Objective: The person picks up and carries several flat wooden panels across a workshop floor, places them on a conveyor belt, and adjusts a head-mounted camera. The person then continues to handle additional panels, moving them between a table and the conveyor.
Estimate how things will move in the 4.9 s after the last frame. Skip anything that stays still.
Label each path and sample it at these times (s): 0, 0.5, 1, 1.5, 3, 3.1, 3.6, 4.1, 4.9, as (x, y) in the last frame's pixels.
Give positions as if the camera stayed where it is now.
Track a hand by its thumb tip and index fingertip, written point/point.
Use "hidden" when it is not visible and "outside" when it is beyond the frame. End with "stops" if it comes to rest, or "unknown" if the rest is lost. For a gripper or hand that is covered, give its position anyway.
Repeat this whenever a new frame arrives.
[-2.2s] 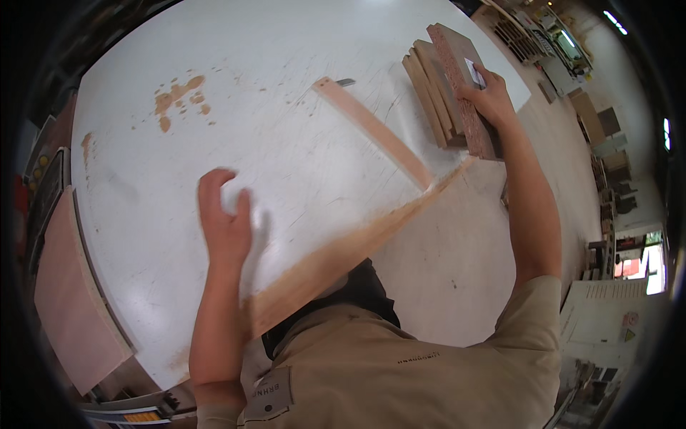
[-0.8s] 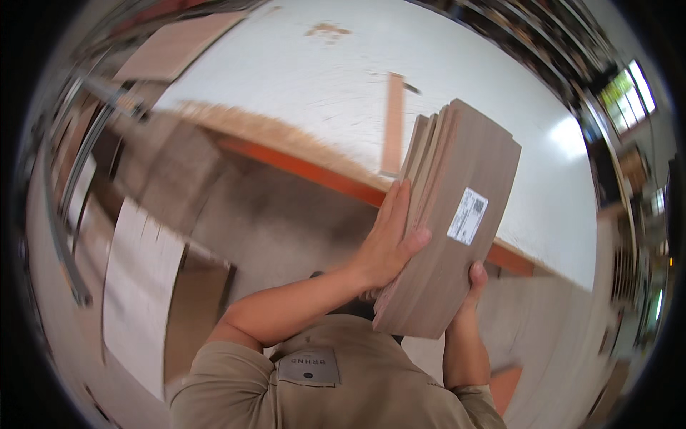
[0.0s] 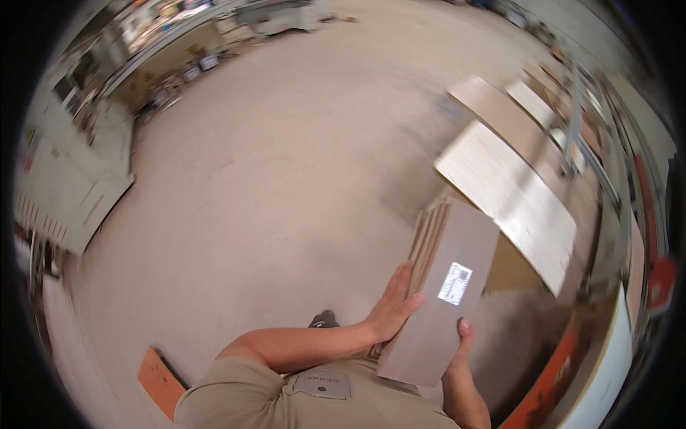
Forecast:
stack of wooden panels: (439, 290) (366, 134) (392, 53) (437, 16) outside outside outside outside outside
left hand: (420, 295)/(407, 264) (347, 135)/(348, 133) (380, 49)/(377, 58) (429, 9)/(427, 19) outside outside outside outside outside
right hand: (465, 323)/(443, 305) (384, 133)/(383, 142) (404, 48)/(400, 61) (447, 13)/(443, 22) outside outside outside outside outside

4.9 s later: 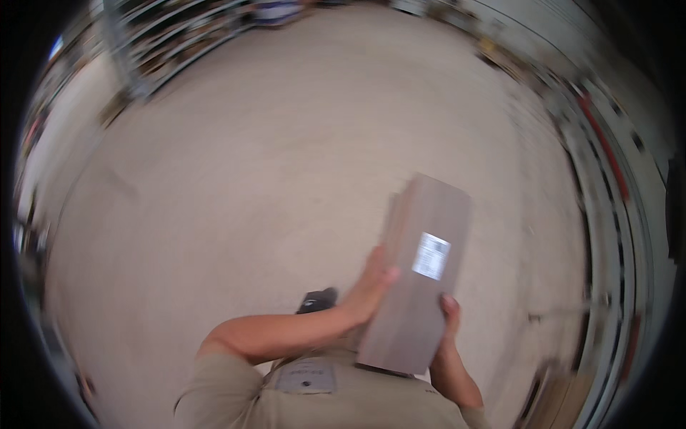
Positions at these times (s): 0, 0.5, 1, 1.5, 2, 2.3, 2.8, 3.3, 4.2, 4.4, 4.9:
stack of wooden panels: (418, 271) (499, 147) (505, 85) (502, 61) (496, 41) (503, 40) (502, 35) (508, 33) (515, 32) (519, 35) (529, 40)
left hand: (396, 268)/(386, 244) (495, 123)/(488, 131) (499, 67)/(497, 76) (496, 49)/(494, 57) (493, 33)/(492, 39) (500, 32)/(501, 38) (499, 29)/(500, 34) (505, 28)/(505, 32) (512, 27)/(514, 32) (516, 30)/(518, 35) (527, 35)/(529, 40)
right hand: (444, 297)/(429, 280) (517, 157)/(499, 162) (517, 86)/(510, 93) (510, 58)/(506, 64) (504, 40)/(502, 46) (508, 39)/(508, 45) (507, 34)/(507, 39) (511, 32)/(512, 36) (517, 31)/(518, 35) (521, 34)/(522, 38) (531, 38)/(533, 43)

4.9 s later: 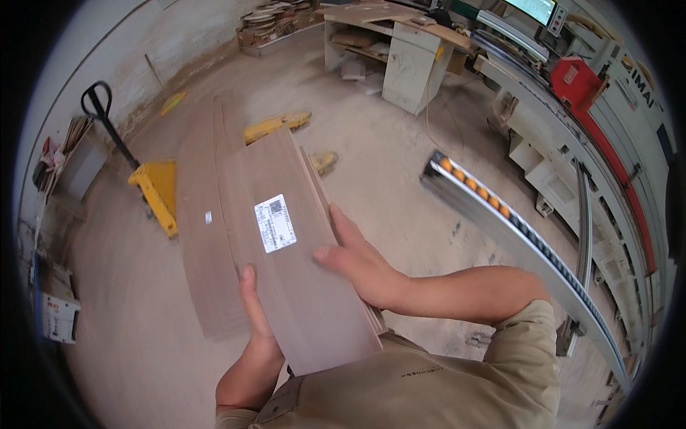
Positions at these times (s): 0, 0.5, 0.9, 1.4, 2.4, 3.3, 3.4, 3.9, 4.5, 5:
stack of wooden panels: (298, 247) (349, 66) (388, 46) (425, 26) (449, 27) stops
short labeled wooden panel: hidden (422, 18) (422, 18) (422, 18) (422, 18) (423, 18) (423, 14) (465, 30) (523, 78) (526, 86)
short labeled wooden panel: hidden hidden hidden hidden hidden hidden (416, 9) (455, 23) (507, 63) (510, 72)
left hand: (243, 265)/(291, 249) (323, 64)/(346, 75) (372, 37)/(379, 45) (418, 17)/(421, 28) (444, 19)/(446, 27) (418, 15)/(415, 17) (416, 9)/(415, 12) (451, 21)/(454, 27) (504, 57)/(506, 63) (507, 67)/(505, 72)
right hand: (319, 250)/(337, 211) (363, 58)/(368, 65) (402, 42)/(398, 54) (437, 21)/(435, 32) (458, 25)/(454, 31) (424, 19)/(430, 19) (425, 14)/(432, 16) (469, 30)/(471, 33) (526, 75)/(531, 80) (531, 89)/(531, 91)

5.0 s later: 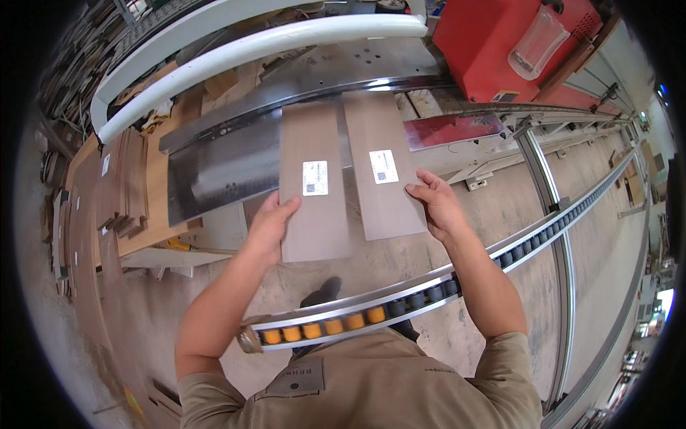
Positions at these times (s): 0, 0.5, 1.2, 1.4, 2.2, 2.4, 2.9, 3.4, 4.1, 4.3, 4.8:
short labeled wooden panel: (383, 163) (386, 153) (391, 152) (395, 152) (453, 139) (466, 137) (513, 140) (544, 131) hidden hidden hidden
short labeled wooden panel: (314, 179) (330, 167) (338, 166) (343, 165) (404, 151) (426, 146) (489, 145) (542, 141) hidden hidden hidden
left hand: (296, 191)/(302, 189) (321, 189)/(325, 187) (321, 188)/(332, 194) (325, 186)/(335, 194) (394, 167)/(394, 178) (419, 159)/(420, 173) (483, 143)/(479, 159) (540, 149)/(524, 158) (137, 357)/(146, 349) (115, 333)/(123, 329) (98, 213)/(102, 215)
right hand: (408, 183)/(404, 168) (411, 166)/(401, 165) (422, 167)/(410, 172) (426, 165)/(412, 172) (476, 150)/(462, 156) (490, 147)/(478, 154) (528, 138)/(516, 144) (560, 134)/(559, 131) (227, 272)/(211, 255) (157, 261)/(148, 249) (103, 176)/(97, 161)

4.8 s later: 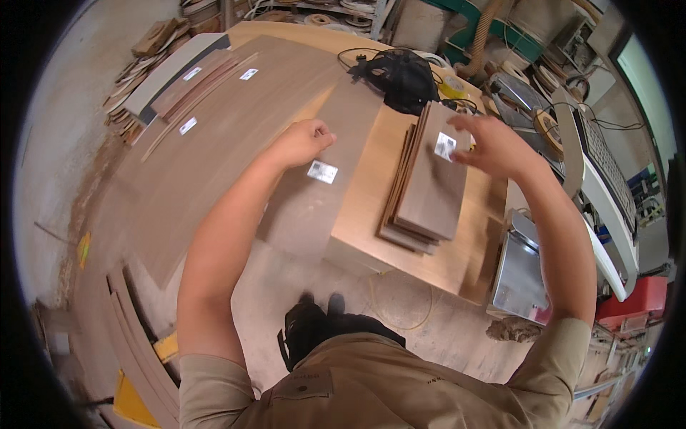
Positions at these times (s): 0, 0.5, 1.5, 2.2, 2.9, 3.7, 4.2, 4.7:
black mesh cap: (402, 71) (404, 66) (445, 58) (437, 55) (435, 57) (442, 51) stops
left hand: (334, 138)/(326, 142) (374, 113)/(367, 115) (421, 81)/(411, 89) (403, 81)/(407, 70) (397, 82)/(397, 71) (394, 87)/(389, 82) (394, 88)/(390, 85) (389, 85)/(383, 79)
right hand: (457, 154)/(453, 121) (425, 67)/(429, 63) (468, 66)/(474, 65) (461, 63)/(467, 61) (458, 64)/(465, 60) (413, 83)/(405, 71) (410, 95)/(400, 80) (416, 91)/(408, 78)

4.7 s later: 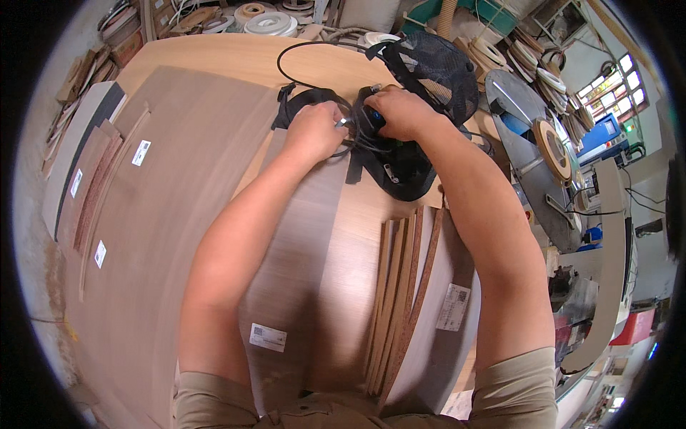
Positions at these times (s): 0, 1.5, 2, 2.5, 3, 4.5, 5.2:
black waist pouch: (399, 165) (399, 165) (399, 165) (399, 165) (393, 175) (403, 136) (401, 134)
dark power bank: (372, 114) (381, 95) (381, 98) (384, 106) (385, 111) (522, 215) (537, 154)
black cable: (292, 64) (339, 76) (334, 73) (329, 72) (334, 71) (362, 95) (362, 95)
left hand: (343, 129)/(332, 120) (330, 109)/(326, 101) (334, 106)/(336, 96) (352, 104)/(351, 89) (372, 102)/(353, 106) (396, 146)/(397, 98) (360, 154)/(358, 114)
right hand: (385, 128)/(371, 107) (392, 108)/(400, 90) (388, 113)/(399, 87) (389, 123)/(389, 89) (391, 127)/(390, 94) (534, 197)/(536, 191) (531, 167)/(546, 144)

